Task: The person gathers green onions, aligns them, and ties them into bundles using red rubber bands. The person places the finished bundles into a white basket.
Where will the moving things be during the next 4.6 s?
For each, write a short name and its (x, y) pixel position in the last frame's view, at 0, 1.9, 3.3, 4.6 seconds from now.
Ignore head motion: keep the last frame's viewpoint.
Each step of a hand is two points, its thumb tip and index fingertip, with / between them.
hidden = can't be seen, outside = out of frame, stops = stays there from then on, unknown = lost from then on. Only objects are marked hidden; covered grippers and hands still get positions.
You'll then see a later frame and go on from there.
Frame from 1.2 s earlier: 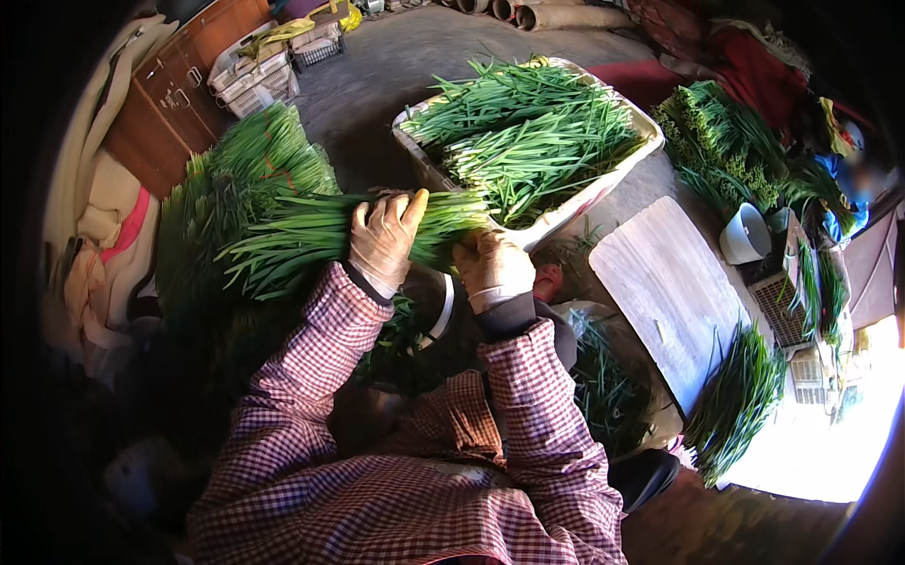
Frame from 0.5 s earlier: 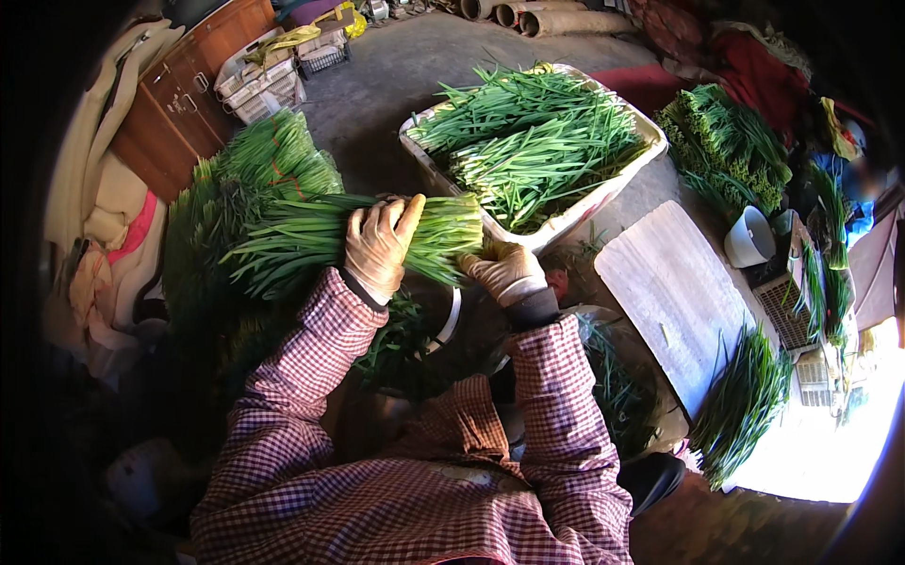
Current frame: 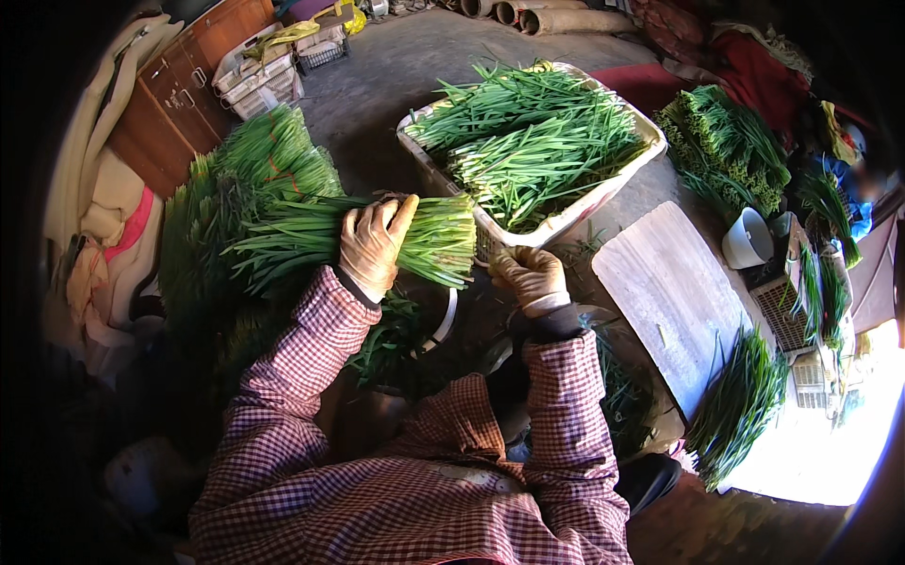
tied bundle of green onions: (356, 240) (308, 255) (402, 309) (316, 243)
left hand: (389, 239)/(414, 197) (266, 193)/(303, 173) (401, 257)/(431, 264) (298, 211)/(314, 174)
right hand: (493, 254)/(491, 261) (646, 362)/(649, 374) (428, 254)/(422, 216) (620, 229)/(622, 225)

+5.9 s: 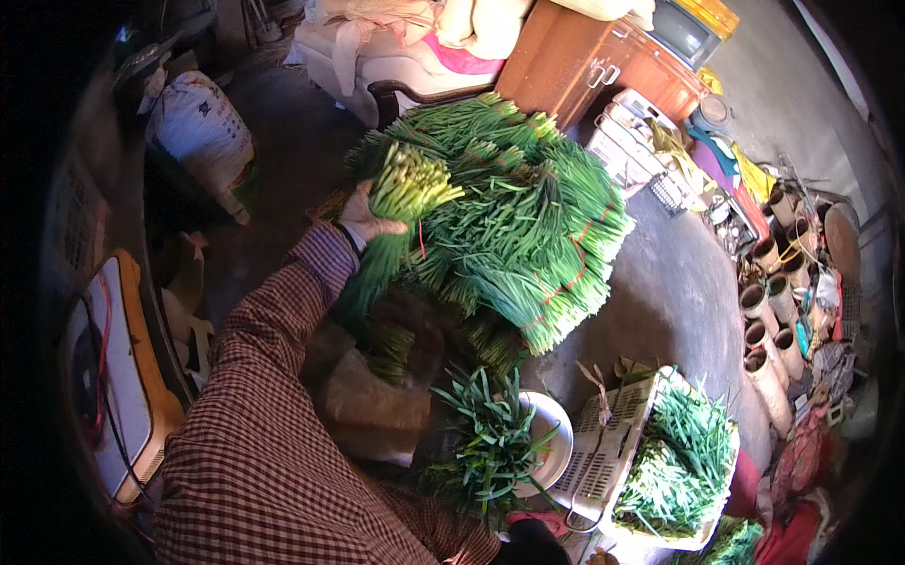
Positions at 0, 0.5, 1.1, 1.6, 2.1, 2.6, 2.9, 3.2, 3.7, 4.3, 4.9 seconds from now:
tied bundle of green onions: (385, 237) (406, 304) (413, 123) (427, 135) hidden hidden hidden hidden hidden hidden hidden
left hand: (400, 227)/(391, 182) (392, 263)/(408, 256) (480, 138)/(458, 101) (440, 277)/(450, 260) (595, 366)/(635, 356) outside outside outside outside outside outside
right hand: (596, 556)/(599, 553) (587, 551)/(591, 549) outside outside outside outside outside outside outside outside outside

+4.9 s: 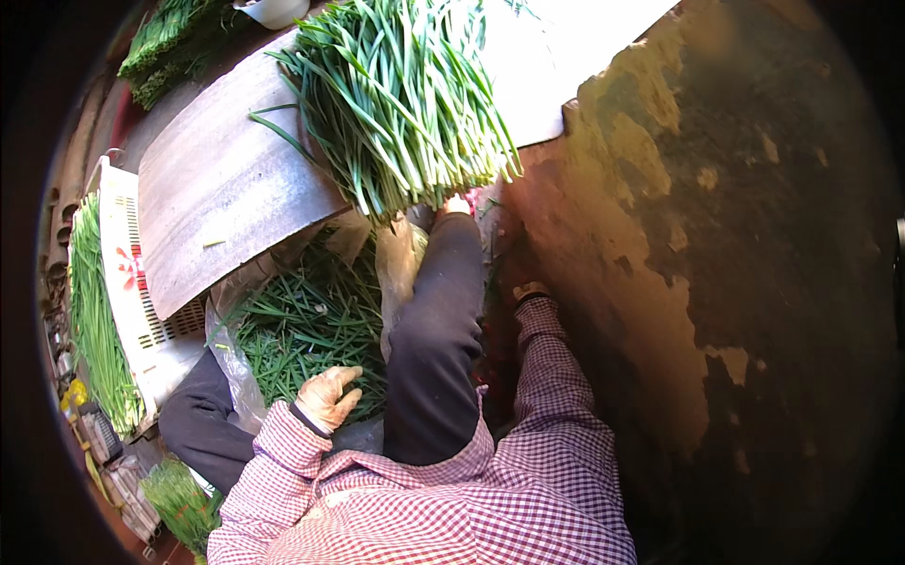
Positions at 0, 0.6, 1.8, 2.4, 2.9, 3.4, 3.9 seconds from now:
red tying band: hidden (545, 314) (290, 390) (338, 424) (305, 410) (273, 383) (396, 226)
left hand: (357, 395)/(359, 372) (352, 387)/(352, 363) (197, 427)/(207, 356) (271, 456)/(267, 434) (266, 429)/(265, 430) (238, 394)/(238, 383) (309, 230)/(303, 233)
right hand: (515, 288)/(528, 288) (538, 294)/(532, 289) (290, 429)/(286, 440) (298, 401)/(287, 404) (285, 430)/(275, 425) (289, 440)/(276, 418) (501, 210)/(485, 210)

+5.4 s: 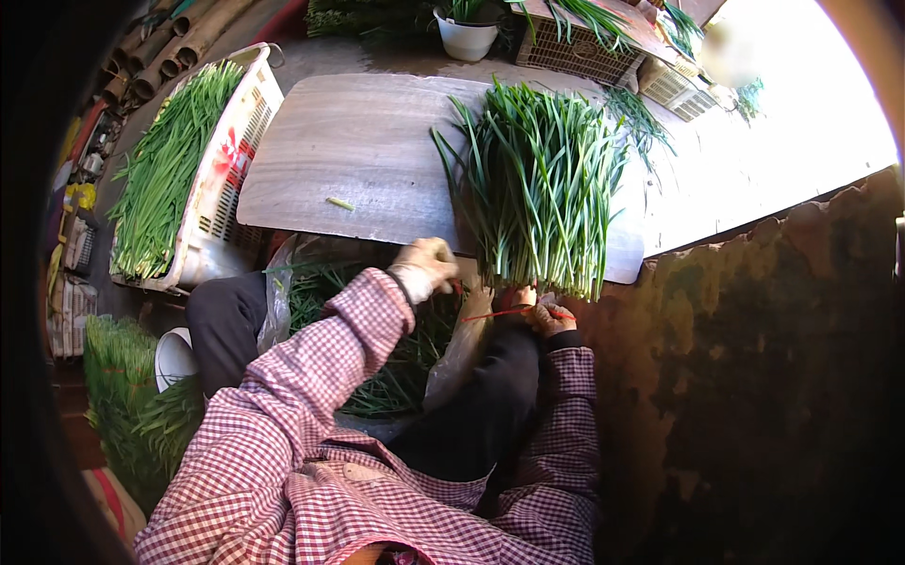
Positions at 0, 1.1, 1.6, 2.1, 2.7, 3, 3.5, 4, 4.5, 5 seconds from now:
bunch of green onions: (539, 189) (547, 188) (549, 186) (545, 183) (475, 208) (474, 210) (462, 200) (446, 190) (424, 196) (424, 185)
red tying band: (498, 314) hidden hidden hidden (524, 277) (385, 231) (497, 266) (439, 241) (398, 225) (402, 182)
left hand: (454, 269)/(451, 266) (464, 215)/(462, 213) (465, 215)/(465, 211) (478, 207)/(477, 199) (384, 207)/(382, 205) (384, 233)/(380, 232) (386, 217)/(384, 214) (387, 185)/(383, 188) (387, 178)/(373, 168) (396, 181)/(390, 183)
right hand: (537, 304)/(529, 310) (592, 283)/(591, 278) (591, 274)/(594, 275) (586, 239)/(585, 236) (527, 277)/(525, 283) (528, 298)/(526, 297) (492, 274)/(497, 269) (439, 250)/(446, 243) (389, 238)/(391, 230) (402, 192)/(403, 194)

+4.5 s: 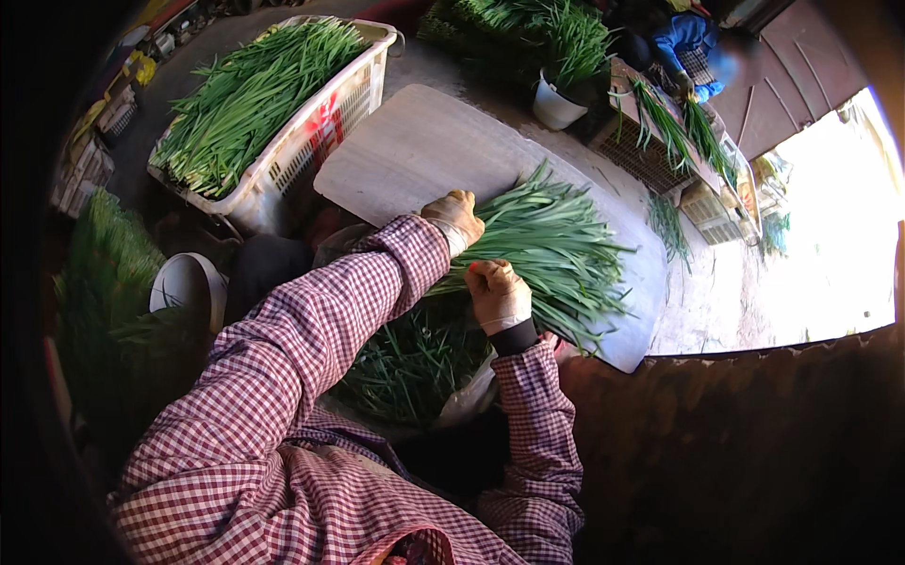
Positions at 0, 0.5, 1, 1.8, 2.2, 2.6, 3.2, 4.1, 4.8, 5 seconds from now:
bunch of green onions: (520, 256) (519, 245) (522, 241) (509, 235) (511, 236) (512, 234) (516, 236) (508, 234) (477, 207) (471, 204)
red tying band: (474, 264) (483, 226) (477, 228) (469, 214) (465, 212) (461, 208) (465, 214) (471, 217) (472, 253) (471, 253)
left hand: (475, 218)/(464, 202) (476, 222)/(468, 221) (475, 232)/(465, 221) (462, 222)/(466, 221) (462, 217)/(460, 206) (464, 216)/(456, 198) (465, 217)/(465, 198) (472, 212)/(471, 207) (433, 252)/(439, 253) (420, 256)/(429, 260)
right hand: (470, 274)/(475, 269) (483, 236)/(482, 238) (475, 237)/(481, 231) (471, 219)/(480, 224) (467, 219)/(477, 220) (465, 216)/(476, 218) (468, 219)/(477, 219) (475, 222)/(483, 219) (493, 256)/(508, 254) (466, 278)/(503, 257)

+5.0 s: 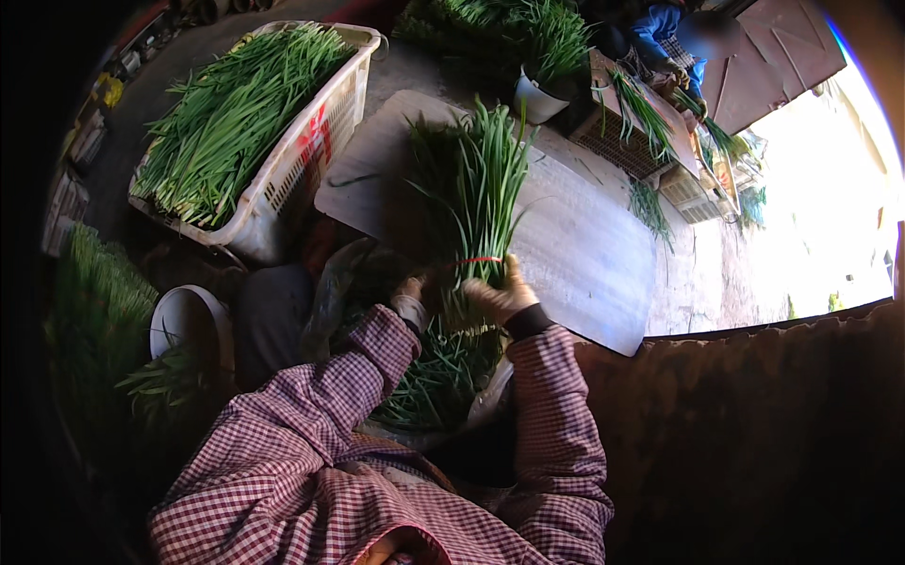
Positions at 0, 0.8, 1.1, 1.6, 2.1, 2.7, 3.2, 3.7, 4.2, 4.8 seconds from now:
bunch of green onions: (474, 212) (478, 214) (476, 219) (482, 219) (476, 219) (450, 215) (448, 221) (445, 222) (443, 222) (435, 220)
red tying band: (478, 260) (476, 264) (481, 267) (488, 266) (475, 263) (444, 263) stops
left hand: (428, 267)/(437, 269) (439, 262)/(437, 266) (443, 261)/(449, 264) (452, 262)/(451, 261) (428, 252)/(433, 261) (396, 259)/(408, 259) (395, 262)/(410, 256) (395, 269)/(411, 264) (402, 272)/(417, 270) (397, 261)/(421, 261)
right hand: (476, 284)/(507, 260) (483, 288)/(496, 282) (495, 302)/(497, 297) (487, 288)/(500, 255) (433, 312)/(439, 274) (473, 262)/(491, 230) (491, 223)/(490, 217) (468, 260)/(467, 247) (490, 208)/(491, 209) (463, 150)/(465, 143)

